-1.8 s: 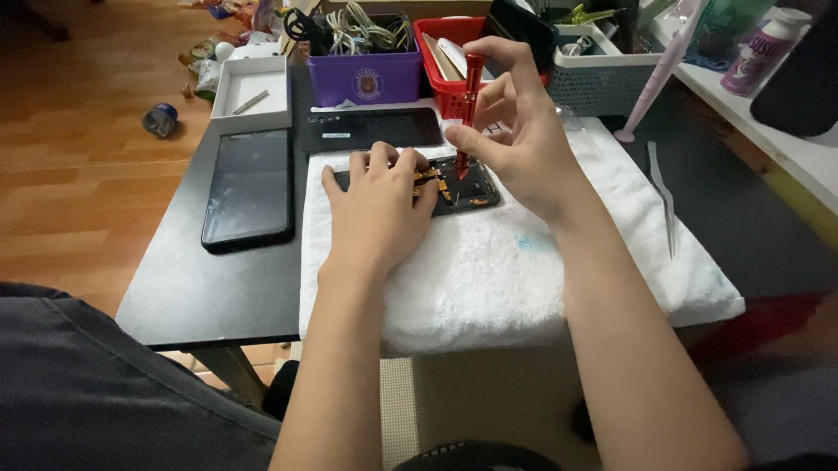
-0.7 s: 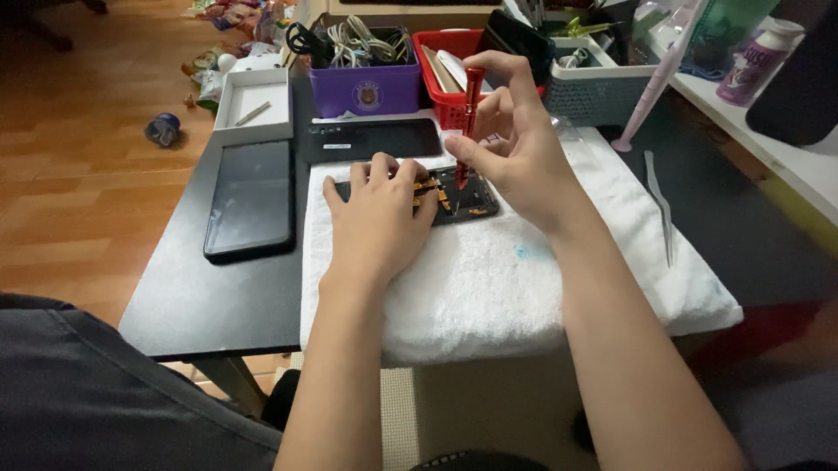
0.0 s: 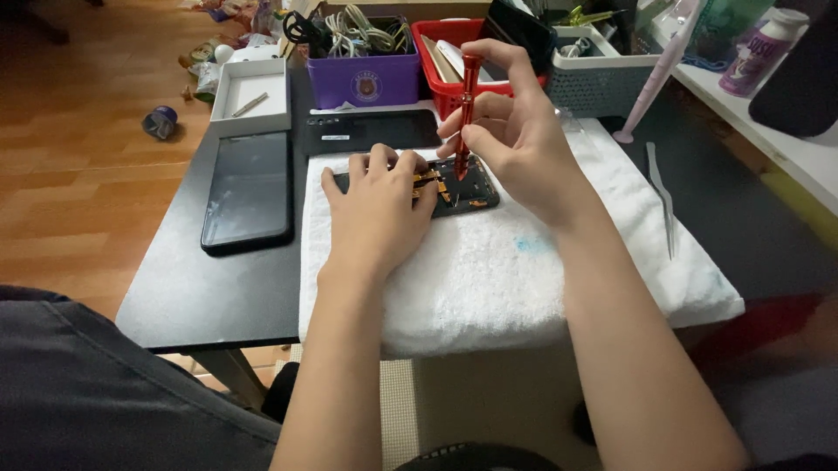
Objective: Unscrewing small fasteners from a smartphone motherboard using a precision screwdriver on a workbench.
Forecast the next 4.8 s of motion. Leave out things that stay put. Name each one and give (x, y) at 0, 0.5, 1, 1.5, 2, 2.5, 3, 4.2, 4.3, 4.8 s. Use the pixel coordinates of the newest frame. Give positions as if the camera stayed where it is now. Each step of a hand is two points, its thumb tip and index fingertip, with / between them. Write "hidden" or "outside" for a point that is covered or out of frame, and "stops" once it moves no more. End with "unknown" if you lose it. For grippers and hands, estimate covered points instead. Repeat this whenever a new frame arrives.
red precision screwdriver: (466, 119) (465, 120) (465, 120) (467, 118) (466, 119) (474, 114) (478, 166) (462, 181) (463, 180) (481, 145)
right hand: (468, 132)/(462, 55) (450, 132)/(463, 52) (446, 129)/(462, 56) (465, 128)/(462, 53) (450, 132)/(464, 52) (461, 119)/(478, 42) (451, 207)/(460, 202) (457, 198)/(471, 213) (456, 199)/(471, 213) (469, 163)/(468, 169)

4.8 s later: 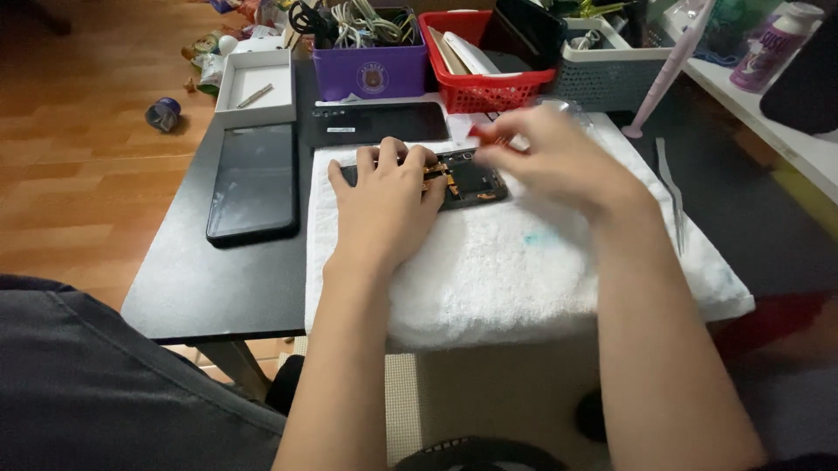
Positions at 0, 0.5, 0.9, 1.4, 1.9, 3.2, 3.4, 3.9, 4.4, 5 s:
red precision screwdriver: (490, 136) (569, 80) (564, 87) (567, 82) (531, 50) (491, 93) (490, 94) (483, 96) (474, 98) (470, 95)
right hand: (478, 154)/(476, 161) (556, 92)/(565, 96) (555, 100)/(568, 112) (559, 98)/(562, 111) (544, 41)/(534, 26) (481, 84)/(515, 39) (483, 81)/(512, 41) (474, 83)/(502, 44) (453, 103)/(491, 38) (470, 107)/(478, 42)

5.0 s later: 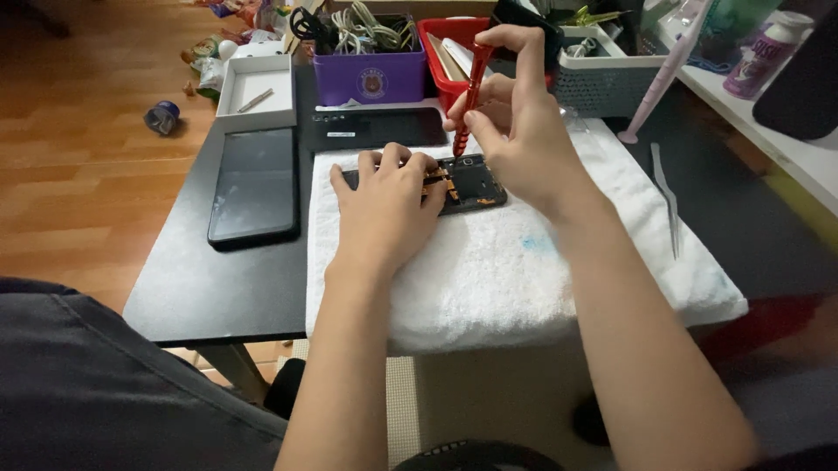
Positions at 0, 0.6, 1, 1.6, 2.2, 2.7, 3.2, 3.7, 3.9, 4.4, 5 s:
right hand: (469, 114)/(478, 52) (445, 108)/(477, 39) (454, 111)/(472, 41) (449, 106)/(482, 40) (469, 104)/(483, 34) (460, 99)/(486, 38) (476, 101)/(487, 38) (455, 100)/(484, 39) (462, 96)/(483, 35) (463, 98)/(481, 37) (467, 100)/(482, 37)

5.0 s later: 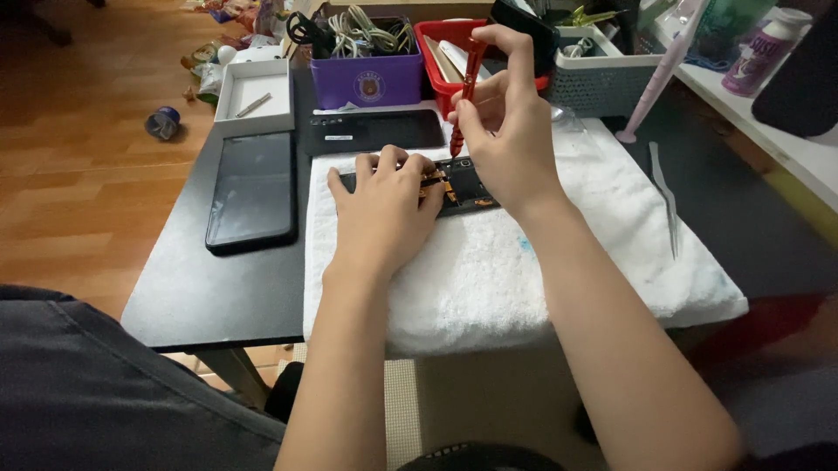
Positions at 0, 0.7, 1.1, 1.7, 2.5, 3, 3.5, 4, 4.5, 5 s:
right hand: (461, 102)/(474, 38) (447, 110)/(471, 38) (463, 108)/(474, 35) (451, 113)/(468, 37) (439, 112)/(472, 42) (463, 111)/(476, 36) (442, 108)/(471, 39) (461, 108)/(475, 36) (449, 110)/(470, 38) (466, 111)/(474, 33)

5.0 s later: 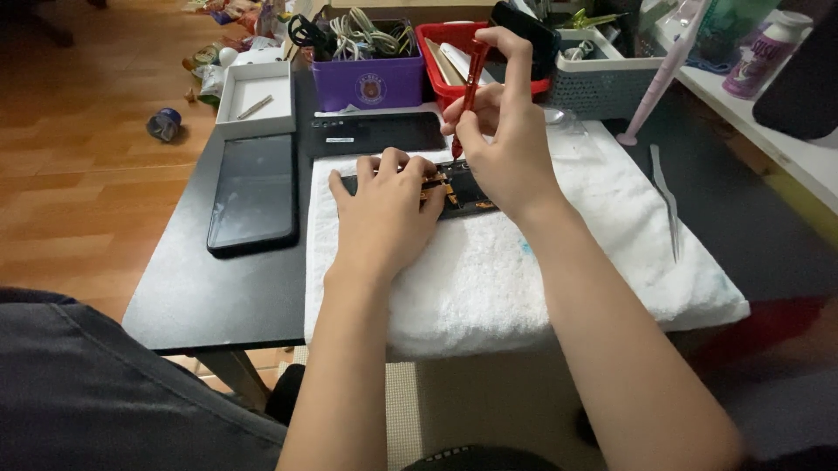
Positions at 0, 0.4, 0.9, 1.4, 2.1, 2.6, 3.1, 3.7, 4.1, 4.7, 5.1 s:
red precision screwdriver: (467, 103) (464, 102) (468, 102) (467, 103) (480, 91) (596, 80) (616, 106) (614, 104) (614, 104) (619, 106) (601, 90)
right hand: (467, 114)/(476, 37) (445, 110)/(470, 41) (468, 110)/(473, 37) (454, 111)/(477, 40) (471, 95)/(502, 27) (588, 78)/(677, 65) (609, 108)/(627, 87) (609, 101)/(620, 84) (609, 99)/(621, 82) (615, 95)/(622, 77) (603, 77)/(622, 74)

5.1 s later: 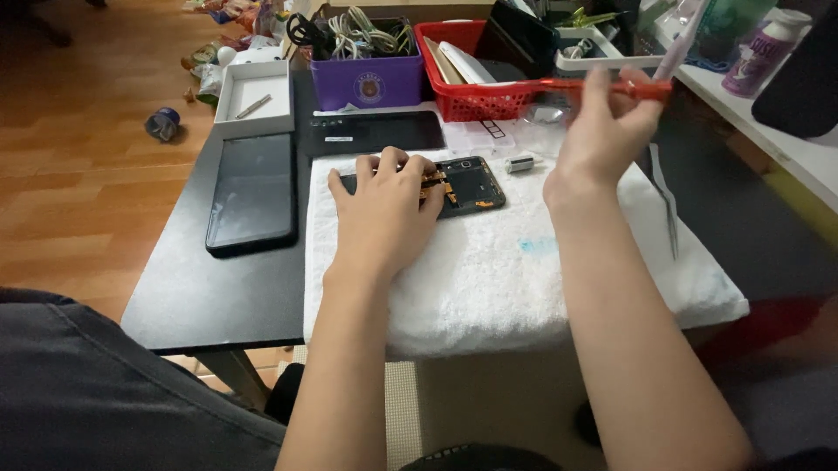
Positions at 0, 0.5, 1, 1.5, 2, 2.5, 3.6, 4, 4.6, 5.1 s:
red precision screwdriver: (600, 88) (496, 96) (484, 103) (466, 97) (457, 95) (463, 94) (454, 95) (457, 96) stops
right hand: (603, 75)/(621, 71) (479, 85)/(529, 48) (470, 99)/(510, 53) (449, 101)/(474, 47) (444, 102)/(457, 38) (452, 97)/(472, 33) (452, 103)/(457, 32) (431, 105)/(458, 41) (459, 100)/(462, 31) (443, 103)/(468, 34)

